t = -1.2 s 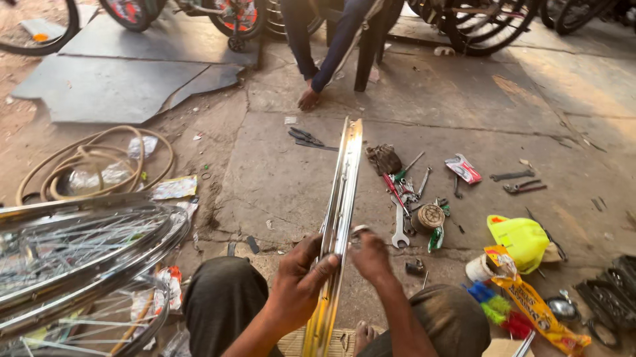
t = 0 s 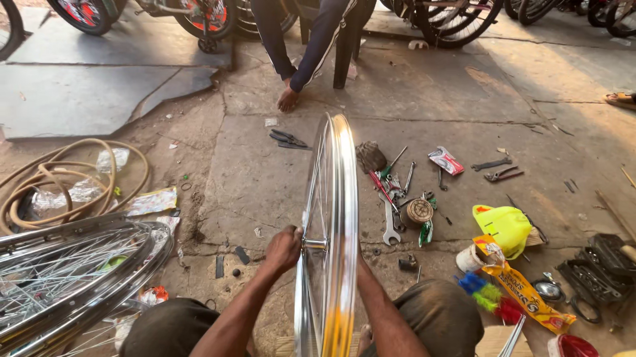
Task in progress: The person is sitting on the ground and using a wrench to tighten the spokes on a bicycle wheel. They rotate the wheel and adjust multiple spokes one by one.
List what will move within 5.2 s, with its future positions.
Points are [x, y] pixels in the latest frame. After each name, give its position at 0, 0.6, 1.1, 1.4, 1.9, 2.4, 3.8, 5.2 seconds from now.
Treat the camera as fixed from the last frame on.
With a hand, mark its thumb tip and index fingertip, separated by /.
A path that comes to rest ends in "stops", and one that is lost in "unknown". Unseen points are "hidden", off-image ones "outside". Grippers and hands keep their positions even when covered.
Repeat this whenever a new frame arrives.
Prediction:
chrome spoked bicycle wheel: [326, 243] [335, 242] [332, 243] [333, 243] [332, 245] [327, 245] [321, 241] [281, 238]
left hand: [297, 227]/[297, 233] [301, 229]/[303, 224] [302, 232]/[302, 227] [304, 230]/[303, 223] [303, 231]/[303, 223] [298, 234]/[299, 237] [284, 286]/[280, 281] [374, 233]/[370, 232]
right hand: [318, 249]/[330, 241] [340, 232]/[336, 243] [351, 237]/[338, 251] [345, 236]/[339, 244] [350, 236]/[343, 248] [350, 232]/[342, 241] [422, 236]/[419, 240] [348, 315]/[349, 309]

